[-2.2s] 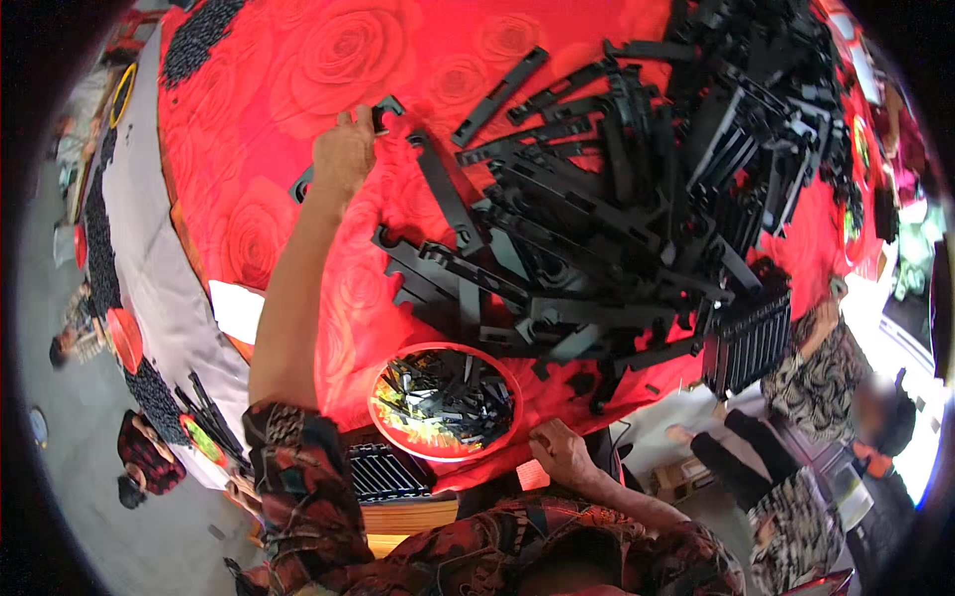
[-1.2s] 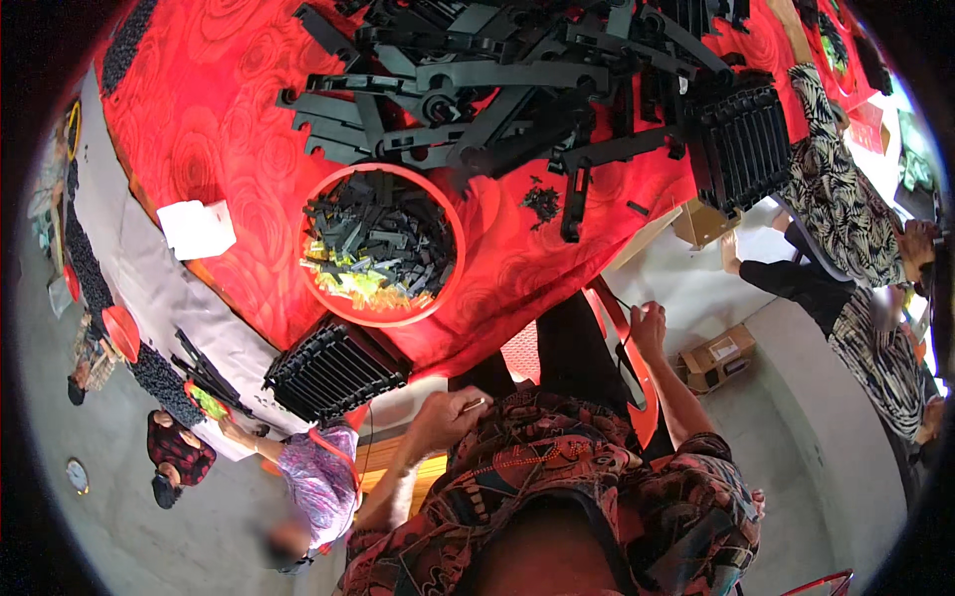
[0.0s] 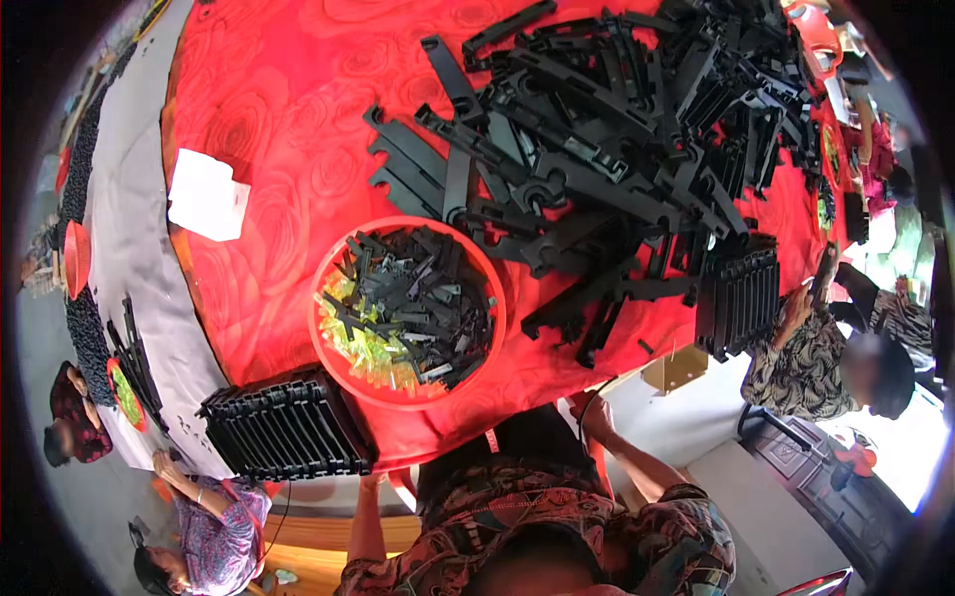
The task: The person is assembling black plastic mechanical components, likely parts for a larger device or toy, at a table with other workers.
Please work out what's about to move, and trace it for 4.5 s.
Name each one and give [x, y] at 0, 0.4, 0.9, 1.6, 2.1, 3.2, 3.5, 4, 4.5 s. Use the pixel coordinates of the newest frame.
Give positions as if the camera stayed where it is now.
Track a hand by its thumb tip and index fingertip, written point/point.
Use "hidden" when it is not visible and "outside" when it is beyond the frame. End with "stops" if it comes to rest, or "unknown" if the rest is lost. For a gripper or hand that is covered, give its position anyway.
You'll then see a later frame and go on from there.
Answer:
left hand: [386, 449]/[385, 444] [375, 433]/[373, 428] [360, 398]/[355, 395] [354, 416]/[350, 412] [399, 476]/[399, 480] [456, 392]/[451, 379] [450, 376]/[442, 360] [443, 366]/[436, 349] [433, 356]/[430, 341]
right hand: [573, 411]/[585, 401] [563, 384]/[568, 377] [566, 360]/[570, 368] [556, 356]/[560, 347] [549, 355]/[558, 352] [552, 366]/[563, 358] [553, 365]/[561, 352] [555, 365]/[553, 359] [556, 356]/[557, 347]

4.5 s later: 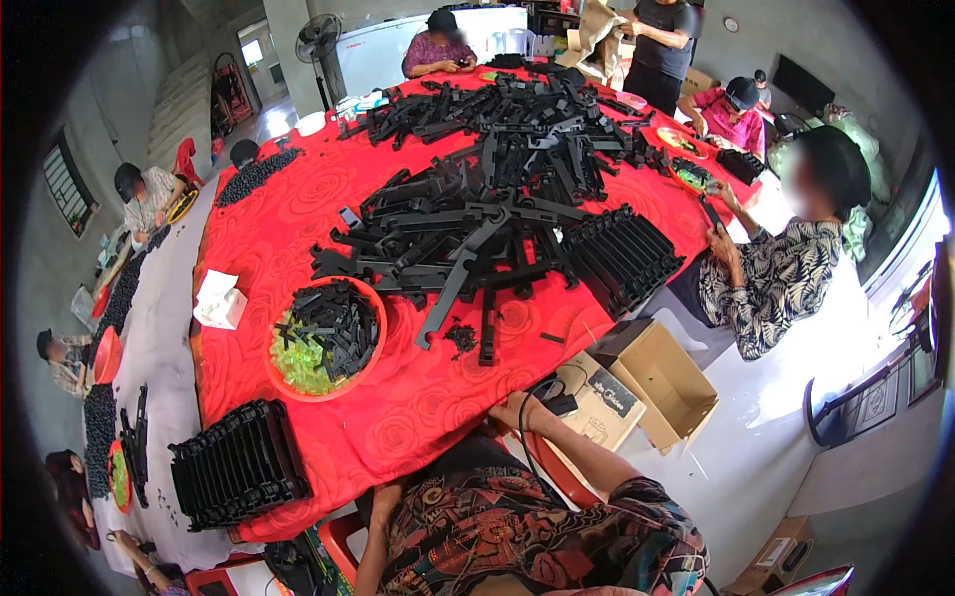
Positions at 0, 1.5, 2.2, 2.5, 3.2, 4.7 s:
left hand: [400, 479]/[398, 471] [387, 486]/[383, 471] [387, 493]/[388, 484] unknown
right hand: [489, 413]/[494, 413] [481, 417]/[482, 414] [471, 415]/[475, 413] [481, 412]/[484, 405] [477, 413]/[490, 409] [478, 418]/[490, 416]

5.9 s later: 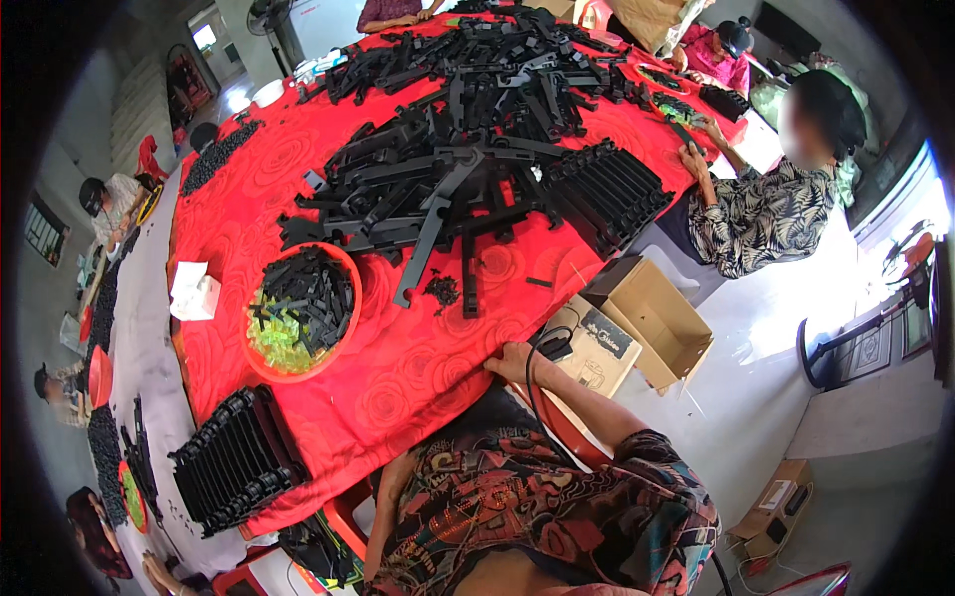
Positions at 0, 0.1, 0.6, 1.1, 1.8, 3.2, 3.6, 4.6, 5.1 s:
left hand: [417, 442]/[420, 432] [422, 443]/[426, 435] [432, 441]/[430, 434] [436, 451]/[432, 441] [444, 452]/[443, 441] [423, 440]/[437, 443] [424, 434]/[437, 433] stops
right hand: [484, 366]/[500, 358] [483, 367]/[497, 358] [497, 356]/[517, 351] [499, 403]/[506, 382] [507, 382]/[518, 373] [433, 436]/[427, 429] [432, 419]/[429, 417] [432, 415]/[432, 412] [433, 413]/[432, 407]

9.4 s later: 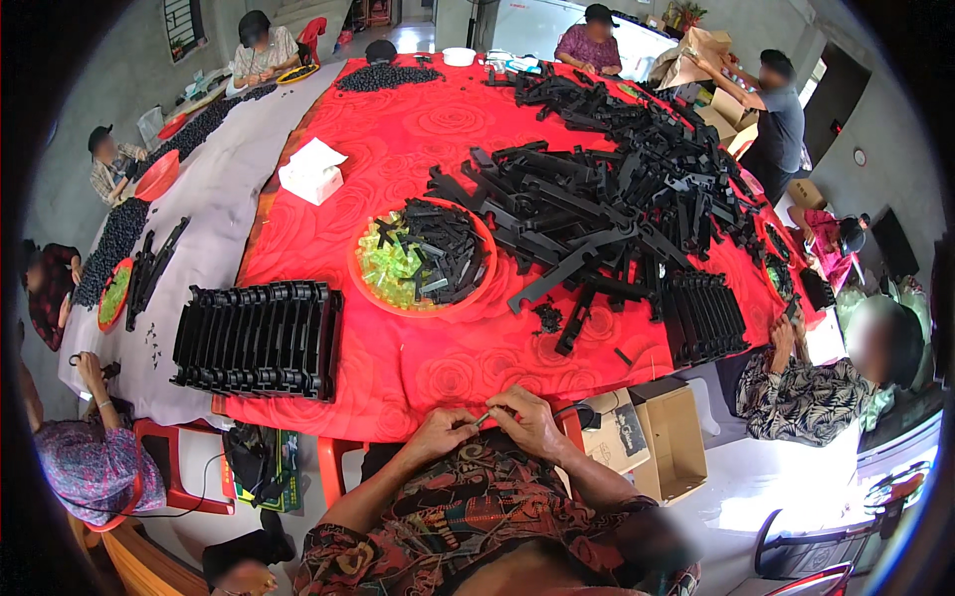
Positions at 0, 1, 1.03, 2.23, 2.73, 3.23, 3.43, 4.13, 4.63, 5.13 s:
thin metal rod tool: [483, 417] [486, 420] [485, 421] [472, 406] [469, 406] [466, 408] [464, 406] [458, 403] [453, 402] [449, 400]
left hand: [474, 429]/[476, 428] [480, 431]/[477, 427] [481, 433]/[477, 428] [470, 425]/[467, 429] [468, 426]/[462, 429] [467, 427]/[458, 430] [467, 425]/[458, 430] [465, 421]/[460, 428] [460, 420]/[465, 421] [456, 418]/[460, 423]
right hand: [495, 411]/[494, 402] [497, 411]/[494, 402] [496, 411]/[493, 402] [754, 215]/[744, 221] [813, 225]/[808, 234] [836, 251]/[829, 264] [845, 267]/[838, 278] [820, 294]/[818, 301] [825, 352]/[817, 355] [833, 427]/[828, 427]

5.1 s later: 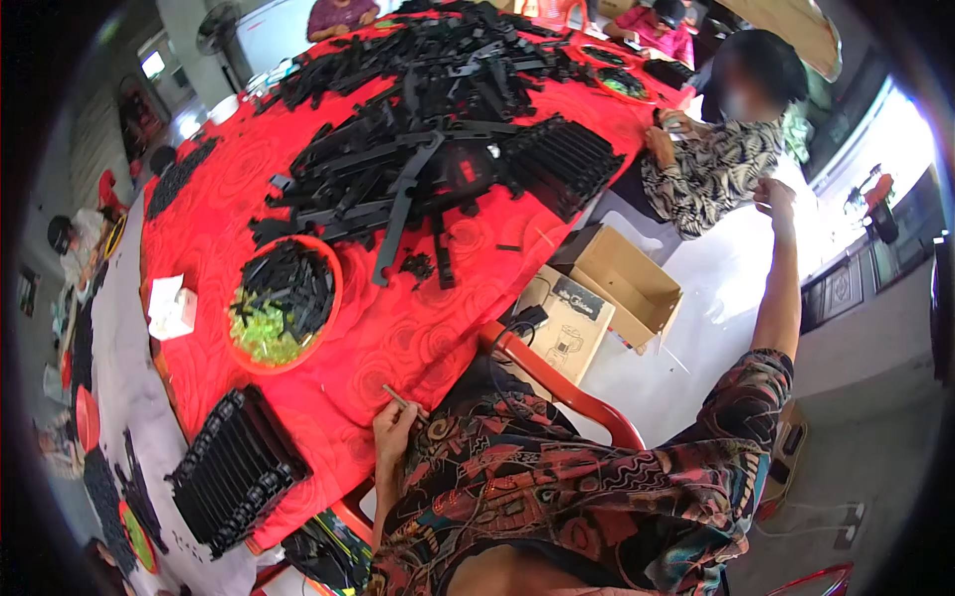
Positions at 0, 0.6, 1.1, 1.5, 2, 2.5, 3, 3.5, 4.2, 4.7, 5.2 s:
thin metal rod tool: [395, 396] [391, 398] [389, 396] [390, 392] [391, 372] [436, 370] [351, 296] [269, 403] [302, 377] [311, 377] [317, 381]
large brown woven sack: [783, 27] [783, 27] [783, 27] [783, 27] [783, 27] [840, 60] outside [414, 62] [441, 70] [417, 45] [357, 32]
left hand: [412, 406]/[420, 407] [405, 400]/[416, 407] [400, 398]/[410, 406] [400, 395]/[408, 402] [402, 385]/[405, 387] [451, 369]/[447, 362] [375, 308]/[385, 318] [275, 395]/[286, 406] [307, 374]/[313, 383] [317, 376]/[325, 386] [321, 380]/[324, 388]
right hand: [764, 178]/[758, 181] [816, 211]/[811, 218] [887, 197]/[880, 212] unknown

